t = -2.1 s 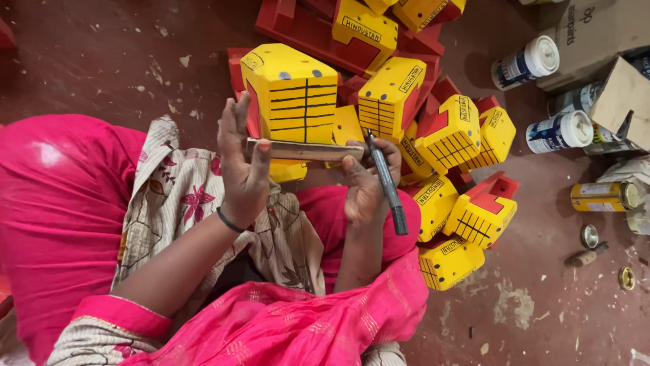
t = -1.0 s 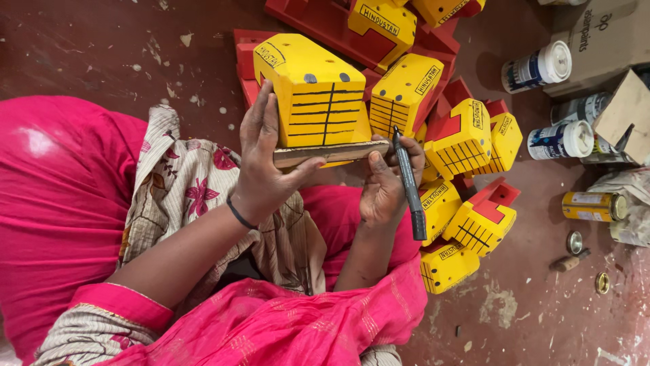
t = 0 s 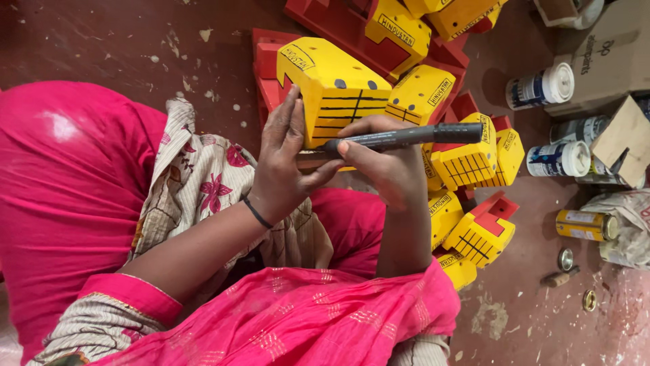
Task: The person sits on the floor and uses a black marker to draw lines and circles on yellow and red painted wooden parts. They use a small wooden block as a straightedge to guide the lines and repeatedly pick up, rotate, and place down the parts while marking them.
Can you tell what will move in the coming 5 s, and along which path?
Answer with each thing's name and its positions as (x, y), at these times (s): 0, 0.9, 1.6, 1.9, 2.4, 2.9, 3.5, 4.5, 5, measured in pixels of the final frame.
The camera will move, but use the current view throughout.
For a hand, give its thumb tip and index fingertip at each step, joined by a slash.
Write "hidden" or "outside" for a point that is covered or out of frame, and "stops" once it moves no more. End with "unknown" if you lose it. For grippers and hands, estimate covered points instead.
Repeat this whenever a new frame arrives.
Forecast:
black marker pen: (404, 138) (433, 127) (420, 132) (441, 131) (480, 153) (425, 192) (423, 196) (417, 182) (426, 185)
small wooden straightedge block: (323, 160) (341, 153) (343, 154) (353, 152) (363, 152) (369, 171) (367, 173) (365, 163) (361, 164)
yellow and red wooden toy truck body: (333, 91) (343, 91) (346, 94) (348, 94) (350, 95) (360, 113) (359, 113) (358, 106) (350, 108)
left hand: (339, 162)/(298, 98) (346, 155)/(308, 96) (347, 154)/(311, 99) (351, 154)/(314, 99) (352, 154)/(316, 100) (360, 175)/(327, 120) (357, 183)/(325, 131) (363, 166)/(330, 91) (353, 171)/(316, 102)
right hand: (344, 146)/(343, 137) (369, 142)/(368, 134) (364, 144)/(365, 136) (385, 142)/(386, 133) (449, 123)/(452, 116) (411, 168)/(423, 155) (408, 173)/(423, 163) (415, 162)/(420, 150) (393, 173)/(393, 165)

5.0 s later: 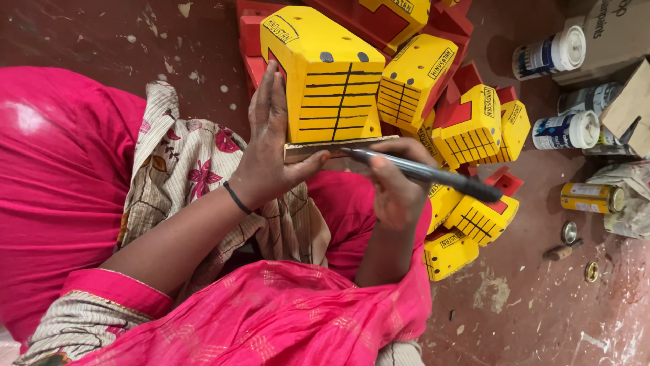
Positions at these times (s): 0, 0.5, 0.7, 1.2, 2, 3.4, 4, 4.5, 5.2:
black marker pen: (421, 173) (392, 146) (387, 146) (380, 138) (416, 136) (351, 220) (334, 185) (321, 183) (344, 181)
small wooden straightedge block: (340, 148) (305, 153) (302, 154) (301, 154) (328, 146) (235, 90) hidden hidden hidden
yellow and red wooden toy truck body: (324, 76) (319, 75) (320, 73) (319, 72) (323, 70) (301, 80) (317, 59) stops
left hand: (332, 157)/(276, 70) (322, 159)/(268, 73) (323, 160)/(267, 74) (323, 158)/(261, 76) (328, 150)/(271, 68) (265, 166)/(250, 16) (278, 129)/(285, 10) (271, 129)/(278, 11) (276, 125)/(281, 13)
right hand: (381, 159)/(381, 148) (332, 141)/(335, 133) (323, 140)/(329, 134) (314, 142)/(319, 134) (356, 137)/(362, 131) (339, 185)/(346, 168) (310, 150)/(324, 139) (299, 146)/(313, 131) (323, 147)/(335, 133)

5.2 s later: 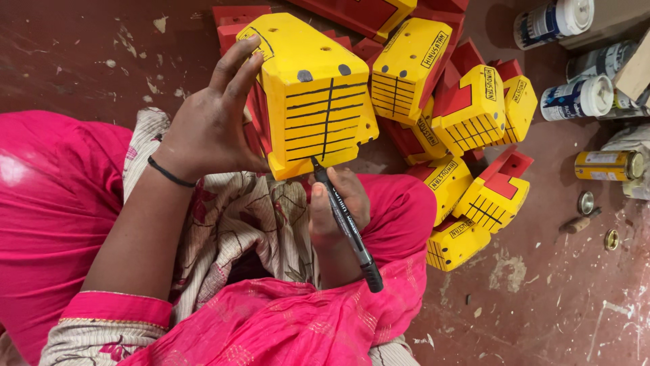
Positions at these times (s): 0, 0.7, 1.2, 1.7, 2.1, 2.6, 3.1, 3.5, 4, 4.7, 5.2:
black marker pen: (346, 224) (360, 216) (374, 213) (385, 208) (374, 214) (354, 218) (330, 223) (330, 230) (342, 225) (330, 230) (308, 235)
right hand: (321, 188)/(332, 172) (335, 179)/(347, 166) (351, 176)/(364, 165) (363, 171)/(374, 160) (355, 177)/(369, 164) (332, 181)/(348, 169) (302, 188)/(315, 172) (303, 192)/(317, 177) (321, 187)/(332, 173) (303, 193)/(319, 179) (282, 199)/(295, 189)

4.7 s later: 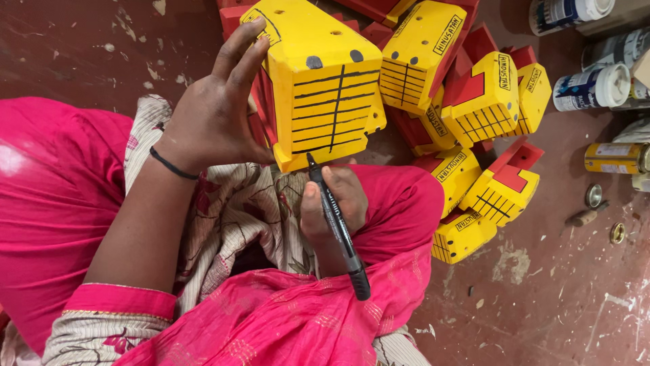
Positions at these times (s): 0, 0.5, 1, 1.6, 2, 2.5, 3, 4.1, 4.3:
black marker pen: (337, 226) (315, 230) (328, 254) (336, 131) (640, 212) (649, 3) (618, 55) outside outside
small wooden straightedge block: hidden hidden hidden (72, 215) (80, 134) outside (211, 16) (234, 22) (231, 28)
yellow and red wooden toy truck body: (315, 80) (313, 81) (305, 81) (289, 74) (498, 76) (581, 16) (578, 39) stops
left hand: (272, 157)/(264, 39) (277, 156)/(265, 39) (280, 165)/(271, 41) (64, 124)/outside outside outside (239, 3)/outside (255, 6)/outside (256, 11)/(248, 5)
right hand: (310, 187)/(326, 173) (287, 193)/(302, 183) (295, 221)/(311, 207) (300, 118)/(393, 98) (606, 144)/outside outside outside outside outside

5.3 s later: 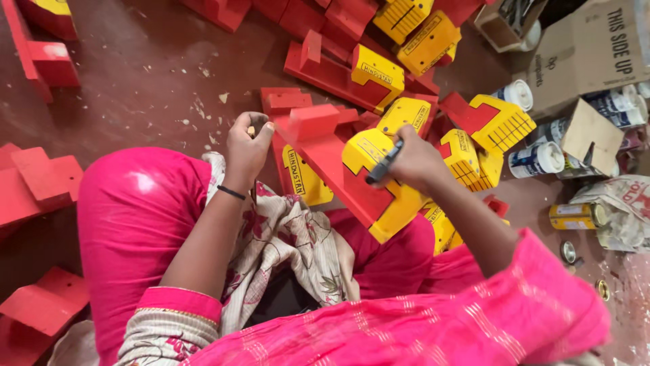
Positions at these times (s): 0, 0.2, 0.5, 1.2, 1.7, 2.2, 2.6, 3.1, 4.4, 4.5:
black marker pen: (385, 163) (332, 131) (315, 78) (362, 193) (438, 209) (439, 176) (450, 131) (448, 110) (417, 86) (416, 85)
small wooden straightedge block: (252, 153) (250, 167) (240, 169) (257, 156) (261, 152) (262, 100) (263, 66) stops
yellow and red wooden toy truck body: (361, 173) (339, 158) (325, 143) (340, 143) (340, 143) (339, 137) (341, 129) (349, 128) (358, 129) (358, 128)
left hand: (276, 111)/(271, 107) (273, 110)/(270, 106) (263, 96)/(262, 93) (227, 88)/(231, 91) (280, 96)/(275, 91) (324, 124)/(312, 87) (274, 56)/(269, 53) (272, 61)/(266, 57) (273, 66)/(270, 61) (274, 66)/(271, 59)
right hand: (378, 184)/(399, 148) (336, 155)/(361, 118) (311, 88)/(342, 81) (366, 170)/(359, 157) (442, 179)/(430, 166) (403, 152)/(414, 137) (410, 123)/(410, 114) (410, 121)/(416, 106) (403, 101)/(404, 80) (402, 101)/(403, 79)

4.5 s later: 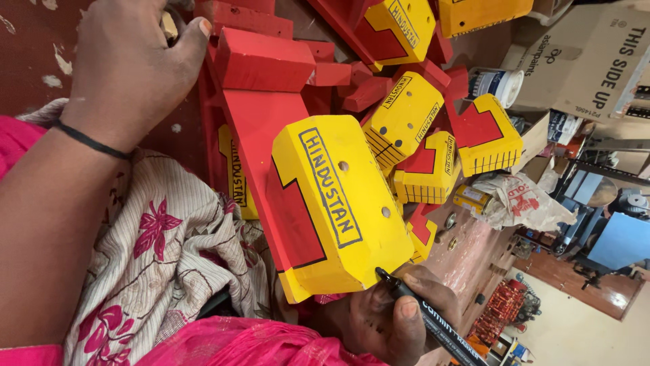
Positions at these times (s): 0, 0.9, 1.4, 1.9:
black marker pen: (435, 320) (434, 325) (434, 329) (432, 335)
left hand: (191, 31)/(186, 11) (201, 32)/(183, 17) (203, 37)/(178, 32) (199, 38)/(180, 28)

